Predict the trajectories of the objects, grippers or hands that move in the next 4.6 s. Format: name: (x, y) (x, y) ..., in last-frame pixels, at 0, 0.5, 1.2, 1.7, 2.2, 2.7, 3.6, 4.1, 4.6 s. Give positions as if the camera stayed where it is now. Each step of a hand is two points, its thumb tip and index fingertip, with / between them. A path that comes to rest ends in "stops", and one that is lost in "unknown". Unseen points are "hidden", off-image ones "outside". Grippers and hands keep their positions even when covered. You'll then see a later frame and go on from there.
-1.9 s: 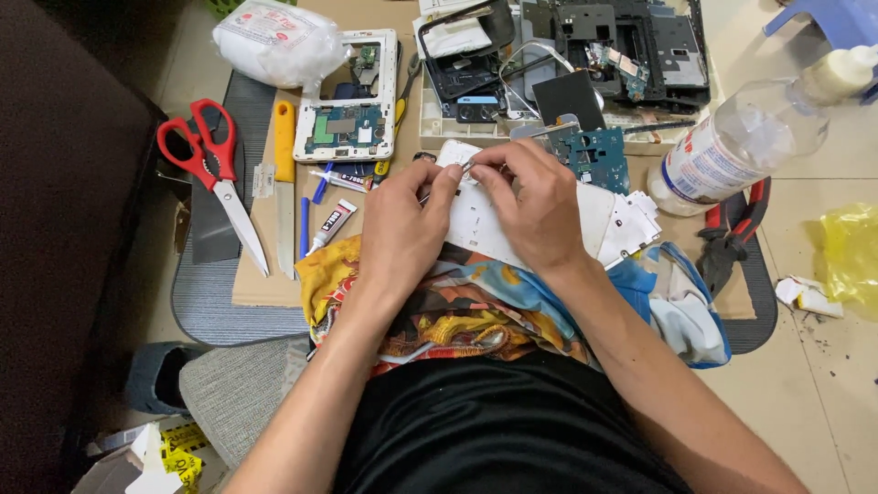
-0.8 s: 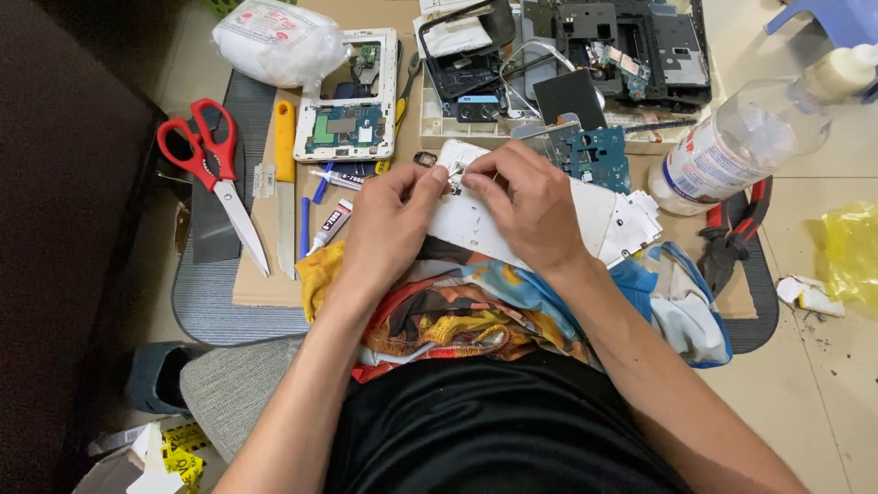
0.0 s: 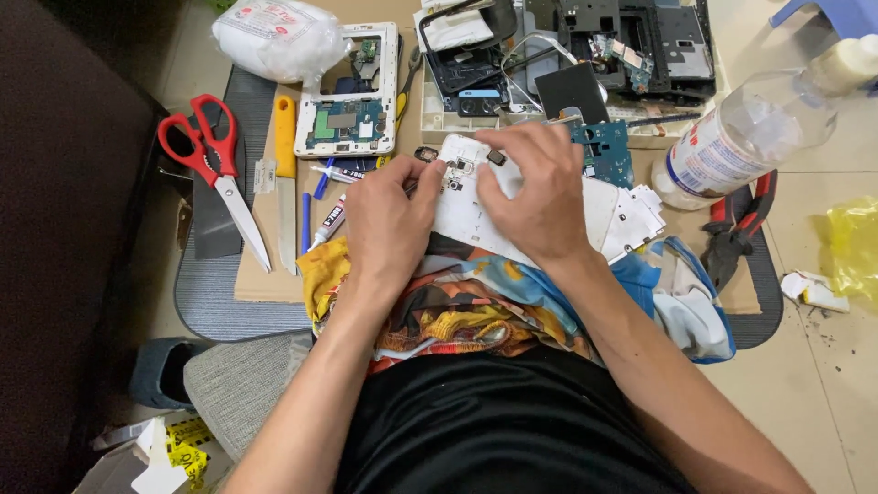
left hand: (439, 168)/(433, 180) (459, 171)/(441, 189) (469, 177)/(451, 192) (462, 173)/(444, 190) (468, 175)/(450, 192) (471, 177)/(451, 191) (469, 179)/(451, 191) (462, 178)/(446, 192) (458, 175)/(437, 191)
right hand: (483, 162)/(475, 138) (479, 175)/(478, 146) stops

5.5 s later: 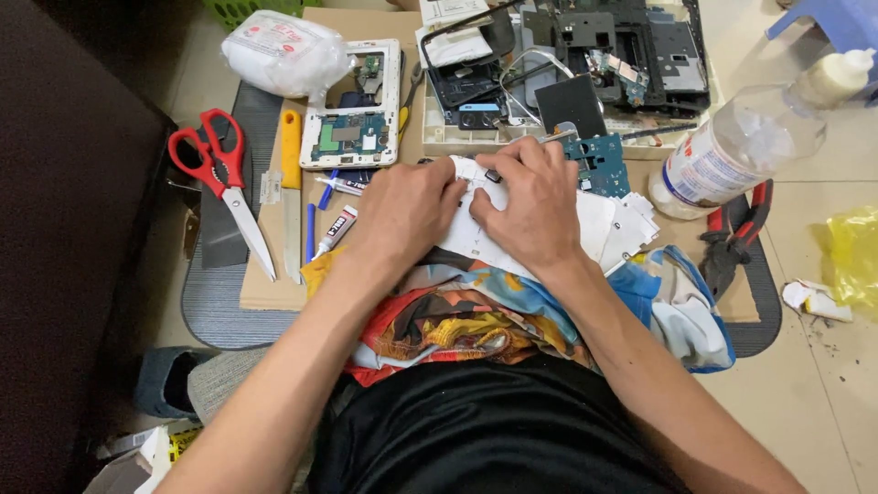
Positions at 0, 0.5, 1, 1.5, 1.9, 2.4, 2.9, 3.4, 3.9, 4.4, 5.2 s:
left hand: (456, 182)/(441, 195) (464, 186)/(449, 196) (454, 183)/(437, 192) (455, 187)/(440, 197) (458, 188)/(441, 197) (464, 192)/(447, 200) (448, 181)/(443, 189) (439, 189)/(436, 191) (443, 177)/(436, 192) (454, 184)/(458, 207) (468, 186)/(466, 172)
right hand: (478, 192)/(478, 163) (478, 190)/(476, 162) (479, 192)/(479, 162) (478, 193)/(478, 164) (478, 192)/(478, 163) (477, 189)/(479, 163) (475, 192)/(477, 166) (494, 183)/(492, 160) (511, 190)/(505, 174) (479, 187)/(467, 181) (470, 153)/(472, 200)

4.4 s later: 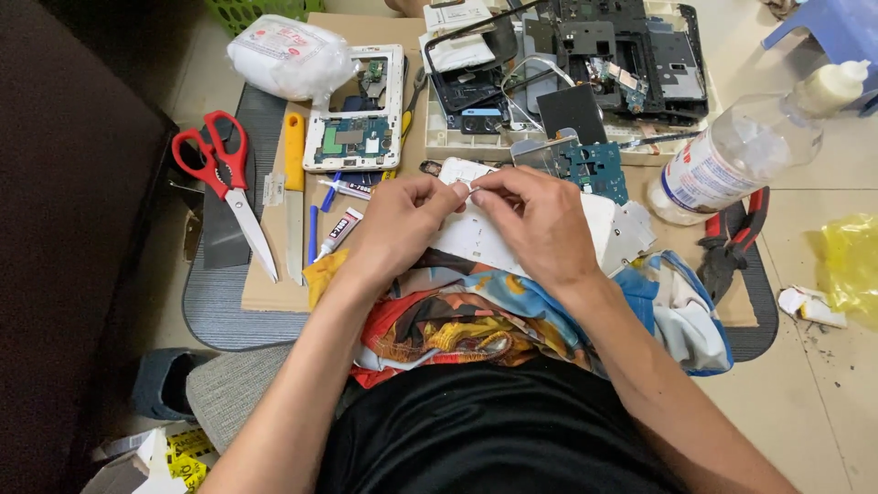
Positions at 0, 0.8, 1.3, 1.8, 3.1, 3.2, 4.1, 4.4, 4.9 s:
plastic bag of cotton wool: (291, 58) (291, 58) (291, 58) (291, 58) (284, 51) (283, 51) (389, 113) (401, 119) (408, 113)
left hand: (457, 191)/(461, 213) (472, 192)/(470, 179) (403, 178)/(417, 179) (306, 128)/(312, 126) (346, 99)/(332, 85) (338, 95)/(332, 85) (452, 165)/(438, 163) (385, 107)/(425, 151) (405, 95)/(427, 140)
right hand: (483, 194)/(470, 188) (475, 161)/(476, 207) (427, 164)/(444, 212) (432, 175)/(436, 206) (441, 175)/(438, 201) (443, 175)/(440, 202) (459, 140)/(468, 124) (481, 141)/(483, 125) (490, 137)/(485, 148)

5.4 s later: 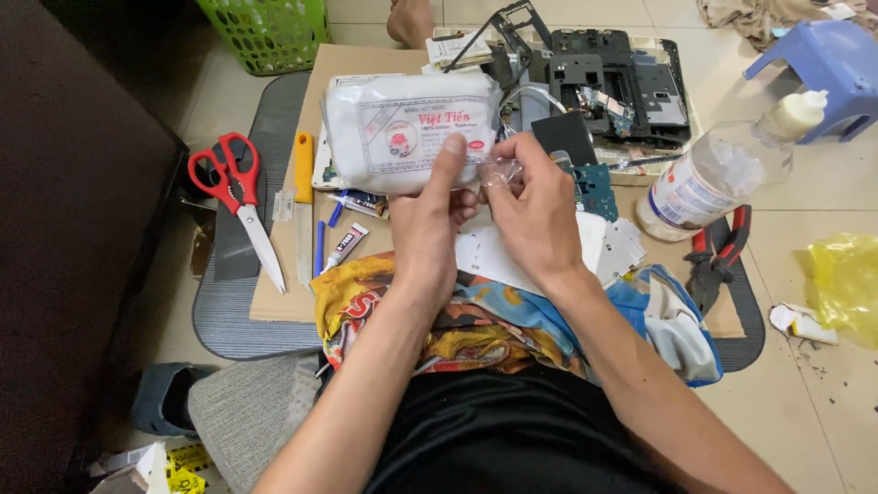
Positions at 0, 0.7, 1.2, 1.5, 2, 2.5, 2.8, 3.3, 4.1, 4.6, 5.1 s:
plastic bag of cotton wool: (410, 132) (423, 122) (292, 46) (328, 89) (342, 68) (354, 87) stops
clear plastic bottle with white nozzle: (715, 176) (715, 176) (715, 176) (715, 176) (715, 176) (715, 176) (715, 176) (715, 176) (750, 157) (728, 165) (733, 182)
small tuft of cotton: hidden hidden hidden (506, 172) (498, 168) (514, 171) (514, 173) (549, 164) (673, 165) (777, 165) (580, 198)
left hand: (459, 137)/(455, 167) (440, 112)/(434, 133) (319, 44)/(339, 56) (332, 77)/(356, 88) (331, 47)/(353, 59) (372, 106)/(374, 125) (500, 162)/(496, 165) (536, 173)/(534, 176) (719, 210)/(693, 146) (694, 224)/(669, 152) (461, 178)/(467, 167)
right hand: (490, 167)/(485, 163) (471, 183)/(466, 219) (532, 216)/(512, 228) (500, 186)/(501, 151) (500, 177)/(490, 176) (516, 176)/(516, 178) (527, 181)/(534, 173) (578, 157)/(567, 188) (775, 168)/(749, 189) (782, 169)/(782, 170) (584, 201)/(584, 191)

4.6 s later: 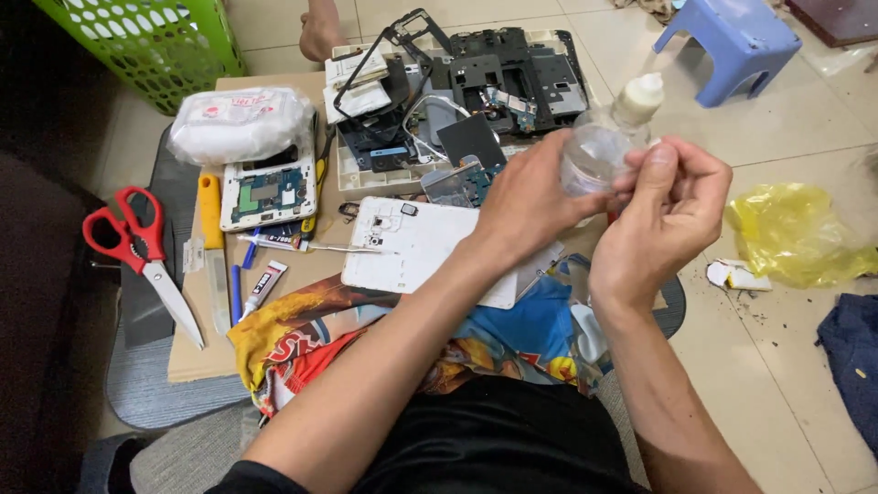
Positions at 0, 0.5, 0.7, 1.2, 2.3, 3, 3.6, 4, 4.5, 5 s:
clear plastic bottle with white nozzle: (604, 151) (568, 180) (568, 180) (568, 180) (568, 180) (568, 180) (574, 160) (518, 174) (521, 182) (524, 179)
thin metal tweezers: (335, 247) (345, 248) (349, 248) (339, 218) (380, 235) (378, 232) (375, 232) (373, 223) (377, 224) (380, 226)
small tuft of cotton: (656, 143) (481, 201) (465, 202) (431, 204) (432, 208) (425, 206) (420, 204) (419, 192) (425, 191) (427, 195)
left hand: (607, 207)/(576, 137) (364, 198)/(371, 184) (327, 237)/(344, 222) (355, 219)/(358, 204) (399, 229)/(404, 218) (402, 221)/(407, 221) (399, 215)/(400, 227) (399, 202)/(402, 216) stops
right hand: (660, 146)/(662, 147) (484, 204)/(484, 193) (454, 220)/(441, 200) (431, 204)/(432, 213) (447, 208)/(430, 200) (474, 194)/(463, 179) (546, 156)/(629, 113) (523, 193)/(533, 122) (517, 194)/(512, 134) (534, 194)/(509, 138)

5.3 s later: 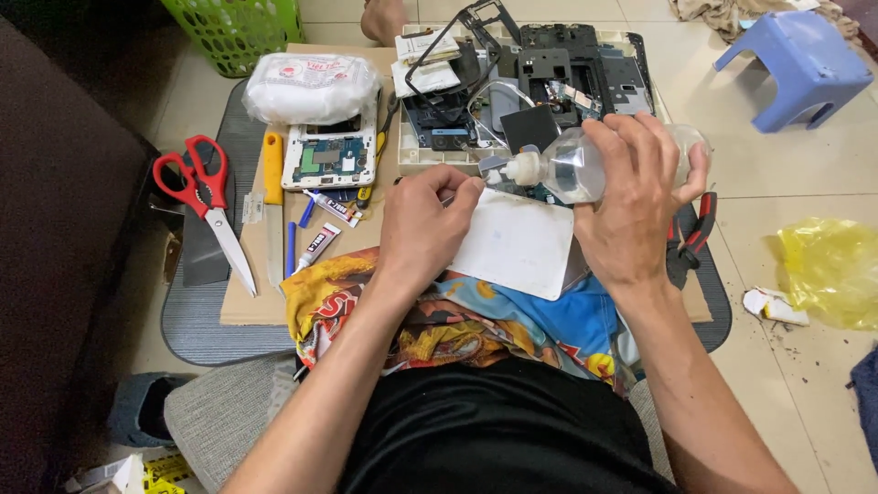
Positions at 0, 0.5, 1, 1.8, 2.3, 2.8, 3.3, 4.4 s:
clear plastic bottle with white nozzle: (606, 163) (603, 164) (602, 166) (635, 146) (673, 146) (671, 156) stops
thin metal tweezers: (450, 199) (452, 203) (452, 203) (444, 204) (433, 208) hidden hidden hidden
small tuft of cotton: (494, 177) (496, 182) (497, 183) (488, 182) (474, 184) (428, 186) hidden hidden
left hand: (474, 182)/(471, 198) (476, 188)/(472, 203) (475, 187)/(472, 205) (470, 188)/(465, 207) (453, 191)/(454, 209) (411, 190)/(406, 200) (428, 215)/(419, 221) (429, 210)/(421, 218)
right hand: (588, 185)/(584, 125) (595, 191)/(580, 127) (588, 185)/(577, 130) (599, 179)/(670, 103) (636, 152)/(729, 123) (575, 170)/(589, 149) (456, 222)/(454, 192) (451, 222)/(460, 193)

